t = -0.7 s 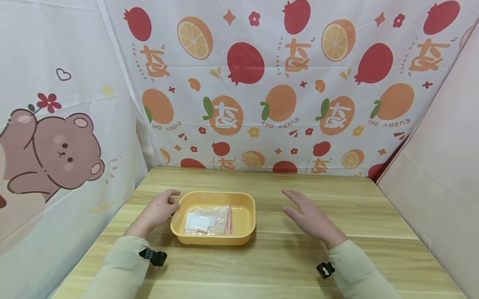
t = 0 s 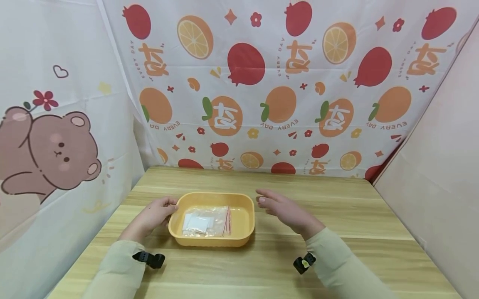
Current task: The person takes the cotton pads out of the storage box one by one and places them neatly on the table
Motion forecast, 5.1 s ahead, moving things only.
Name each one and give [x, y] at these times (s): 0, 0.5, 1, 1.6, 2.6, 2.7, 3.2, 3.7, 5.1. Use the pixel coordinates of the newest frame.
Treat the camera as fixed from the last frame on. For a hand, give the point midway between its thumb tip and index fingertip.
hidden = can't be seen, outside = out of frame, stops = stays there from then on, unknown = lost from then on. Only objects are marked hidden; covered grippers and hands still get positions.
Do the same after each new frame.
cotton pad in clear zip bag: [207, 222] [207, 222] [207, 222] [203, 221] [194, 221] [194, 221] [194, 224] [203, 218] [282, 228]
right hand: [245, 195] [226, 200] [211, 210] [209, 208] [198, 215] [196, 217] [194, 220] [204, 209] [262, 211]

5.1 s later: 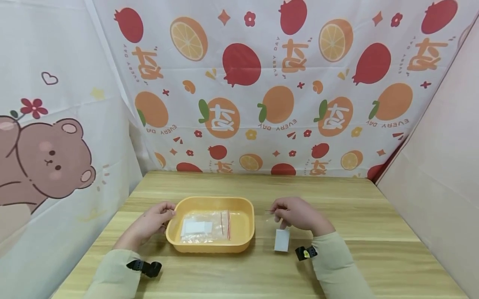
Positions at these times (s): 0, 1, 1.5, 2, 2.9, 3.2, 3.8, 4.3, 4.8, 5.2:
cotton pad in clear zip bag: [277, 233] [268, 228] stops
cotton pad in clear zip bag: [207, 227] [207, 227] [207, 227] [207, 227] [207, 227] [204, 227] [196, 228] [195, 227] [204, 221] [229, 209]
right hand: [260, 214] [252, 208] [250, 202] [236, 200] [205, 210] [204, 210] [199, 220] [195, 231] [201, 214] [216, 197]

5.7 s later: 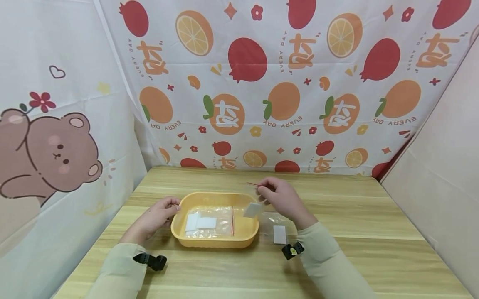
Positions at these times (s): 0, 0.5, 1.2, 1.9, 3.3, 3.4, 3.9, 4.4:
cotton pad in clear zip bag: [256, 199] [277, 201] [299, 223] [301, 227] [298, 230] stops
right hand: [245, 190] [265, 190] [287, 207] [288, 211] [281, 202] [280, 201] [267, 202] [250, 205]

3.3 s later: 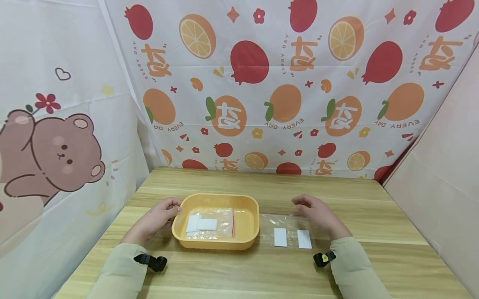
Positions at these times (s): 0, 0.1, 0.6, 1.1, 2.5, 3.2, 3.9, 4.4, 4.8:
cotton pad in clear zip bag: [214, 223] [214, 223] [214, 223] [214, 223] [214, 223] [208, 222] [204, 224] [203, 222] [219, 209]
right hand: [283, 204] [281, 203] [268, 205] [251, 207] [216, 207] [212, 205] [205, 218] [203, 216] [210, 198]

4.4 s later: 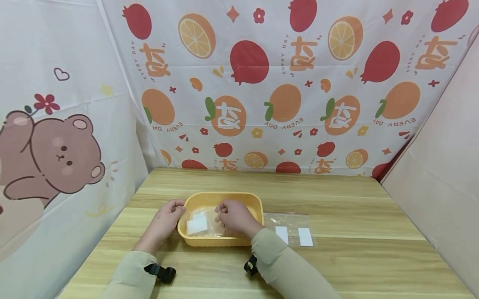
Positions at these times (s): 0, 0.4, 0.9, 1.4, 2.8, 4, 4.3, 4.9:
cotton pad in clear zip bag: [204, 223] [221, 209] [248, 203] [290, 209] [330, 231] stops
right hand: [204, 216] [212, 198] [242, 190] [277, 194] [311, 217] [301, 212] [301, 213] [294, 207]

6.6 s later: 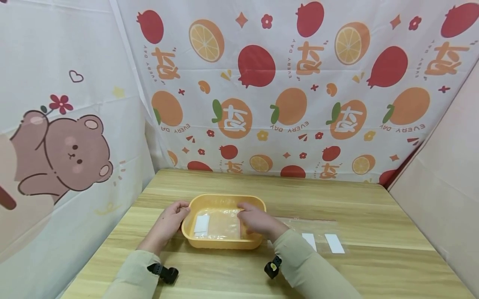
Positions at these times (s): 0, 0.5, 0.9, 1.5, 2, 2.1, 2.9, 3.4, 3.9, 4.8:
cotton pad in clear zip bag: [218, 224] [218, 224] [216, 223] [214, 223] [211, 225] [211, 224] [241, 205] [270, 209] [325, 228] [367, 265]
right hand: [224, 211] [222, 210] [221, 209] [222, 208] [217, 228] [217, 228] [235, 197] [268, 193] [314, 207] [350, 235]

